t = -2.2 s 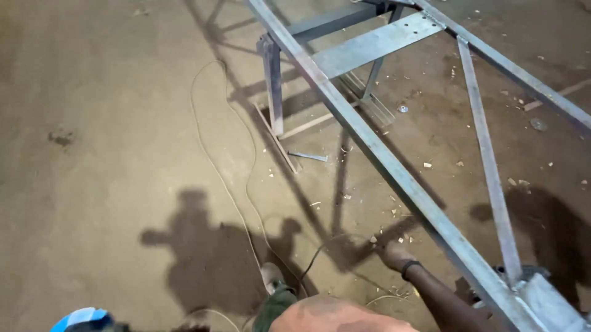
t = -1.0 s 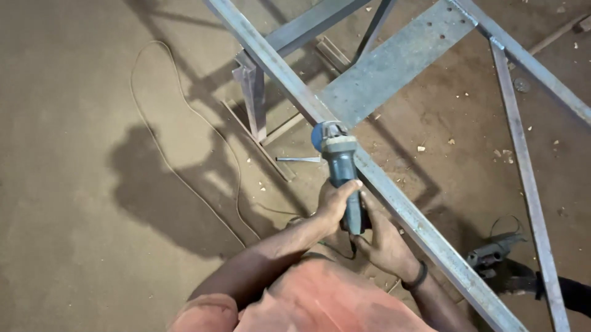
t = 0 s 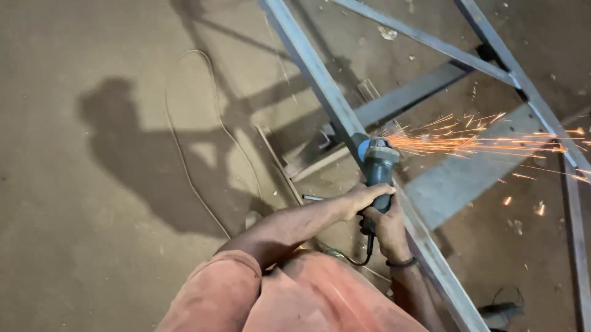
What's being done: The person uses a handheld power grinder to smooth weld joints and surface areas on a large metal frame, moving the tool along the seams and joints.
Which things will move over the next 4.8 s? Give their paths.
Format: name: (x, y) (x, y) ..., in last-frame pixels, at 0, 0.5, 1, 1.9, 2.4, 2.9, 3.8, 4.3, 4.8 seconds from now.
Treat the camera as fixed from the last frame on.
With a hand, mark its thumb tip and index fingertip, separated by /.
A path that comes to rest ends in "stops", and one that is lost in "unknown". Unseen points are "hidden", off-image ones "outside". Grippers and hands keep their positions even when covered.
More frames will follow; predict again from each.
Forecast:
corded angle grinder with blue disc: (379, 175) (366, 159) (320, 131) (301, 100) (298, 94) (289, 83) (290, 95) (289, 107) (294, 111)
left hand: (392, 188)/(388, 196) (379, 169)/(375, 177) (333, 141)/(339, 155) (310, 113)/(313, 128) (307, 107)/(309, 122) (298, 91)/(303, 110) (302, 111)/(300, 127) (299, 122)/(300, 137) (302, 127)/(302, 144)
right hand: (365, 210)/(379, 189) (356, 192)/(368, 170) (317, 171)/(336, 139) (283, 127)/(305, 115) (280, 121)/(301, 112) (276, 109)/(305, 89) (272, 121)/(287, 113) (274, 137)/(290, 129) (275, 139)/(292, 130)

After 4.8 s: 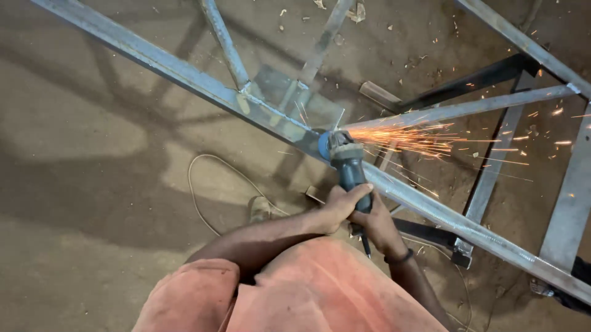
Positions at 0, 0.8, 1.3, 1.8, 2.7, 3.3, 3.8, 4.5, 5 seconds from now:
corded angle grinder with blue disc: (350, 170) (353, 155) (342, 152) (325, 138) (345, 155) (349, 154) (316, 136) (335, 147) (342, 145)
left hand: (368, 186)/(365, 195) (372, 169)/(369, 181) (358, 167)/(358, 176) (340, 148)/(346, 156) (360, 169)/(363, 177) (365, 167)/(369, 172) (333, 147)/(339, 158) (353, 158)/(355, 164) (359, 155)/(359, 163)
right hand: (350, 211)/(358, 191) (352, 197)/(357, 180) (345, 200)/(356, 166) (338, 167)/(350, 147) (357, 188)/(369, 168) (361, 185)/(373, 167) (332, 166)/(343, 144) (347, 176)/(359, 157) (351, 170)/(365, 152)

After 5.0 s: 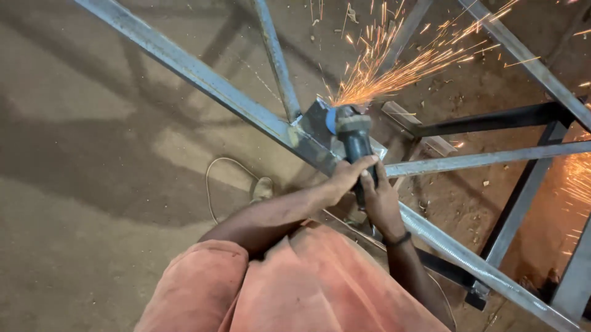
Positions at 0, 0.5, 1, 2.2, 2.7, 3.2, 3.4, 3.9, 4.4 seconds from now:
corded angle grinder with blue disc: (356, 146) (363, 156) (357, 135) (338, 136) (332, 125) (317, 108) (311, 111) (367, 175) (359, 159)
left hand: (372, 157)/(370, 167) (377, 168)/(377, 175) (373, 143)/(375, 154) (353, 144)/(359, 153) (349, 132)/(354, 144) (333, 117)/(337, 131) (328, 122)/(333, 135) (383, 189)/(381, 198) (373, 179)/(372, 181)
right hand: (364, 170)/(379, 155) (372, 185)/(386, 169) (365, 160)/(380, 144) (353, 172)/(350, 157) (347, 150)/(354, 125) (329, 134)/(342, 114) (323, 137)/(335, 116) (375, 204)/(389, 190) (353, 205)/(380, 165)

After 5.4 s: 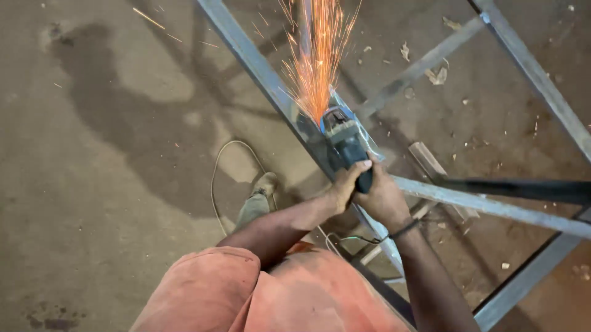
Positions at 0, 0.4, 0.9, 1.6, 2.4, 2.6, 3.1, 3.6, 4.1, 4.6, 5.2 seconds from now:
corded angle grinder with blue disc: (349, 148) (342, 120) (342, 117) (335, 129) (372, 191) (387, 188) (361, 161) (338, 114) (381, 181) (386, 184) (374, 177)
left hand: (366, 163)/(371, 165) (360, 131)/(365, 139) (358, 128)/(363, 134) (355, 141)/(360, 144) (392, 212)/(396, 212) (404, 210)/(407, 212) (379, 178)/(387, 182) (355, 126)/(365, 130) (399, 205)/(404, 209) (402, 206)/(406, 213) (391, 196)/(390, 202)
right hand: (352, 191)/(371, 150) (346, 159)/(364, 121) (342, 156)/(366, 123) (343, 169)/(360, 130) (375, 236)/(397, 197) (382, 231)/(411, 197) (368, 205)/(386, 164) (349, 156)/(361, 112) (381, 224)/(406, 188) (382, 226)/(411, 191) (374, 219)/(402, 185)

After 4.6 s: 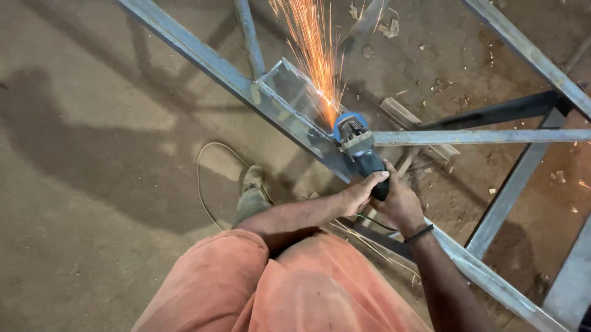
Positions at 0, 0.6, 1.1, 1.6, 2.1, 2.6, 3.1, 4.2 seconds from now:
corded angle grinder with blue disc: (365, 157) (351, 153) (351, 145) (359, 165) (360, 170) (358, 177) (365, 181) (391, 205)
left hand: (385, 174)/(392, 179) (371, 167)/(374, 173) (369, 155)/(375, 164) (379, 173)/(378, 186) (375, 186)/(373, 188) (373, 195)/(370, 197) (375, 204)/(369, 208) (392, 222)/(378, 228)
right hand: (370, 199)/(389, 158) (360, 194)/(379, 154) (357, 190)/(372, 153) (366, 206)/(382, 177) (358, 216)/(383, 181) (352, 219)/(378, 188) (349, 223)/(384, 199) (372, 230)/(400, 224)

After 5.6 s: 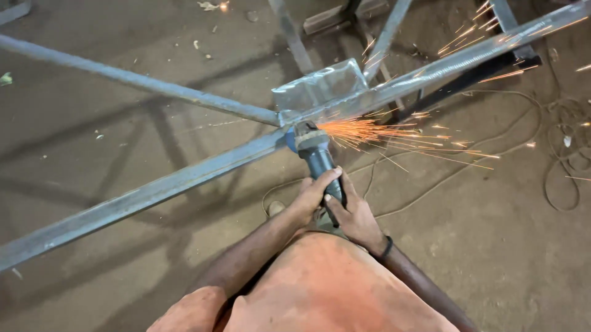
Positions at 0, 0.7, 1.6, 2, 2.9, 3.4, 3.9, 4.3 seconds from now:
corded angle grinder with blue disc: (319, 161) (357, 151) (320, 163) (330, 164) (321, 168) (318, 166) (312, 168) (313, 170)
left hand: (335, 171)/(337, 182) (371, 160)/(370, 179) (339, 171)/(341, 182) (346, 171)/(346, 183) (339, 176)/(341, 186) (335, 176)/(338, 188) (329, 180)/(331, 192) (331, 179)/(332, 192)
right hand: (330, 197)/(344, 167) (358, 185)/(377, 160) (333, 198)/(347, 167) (339, 197)/(353, 167) (333, 203)/(346, 172) (326, 202)/(340, 173) stops

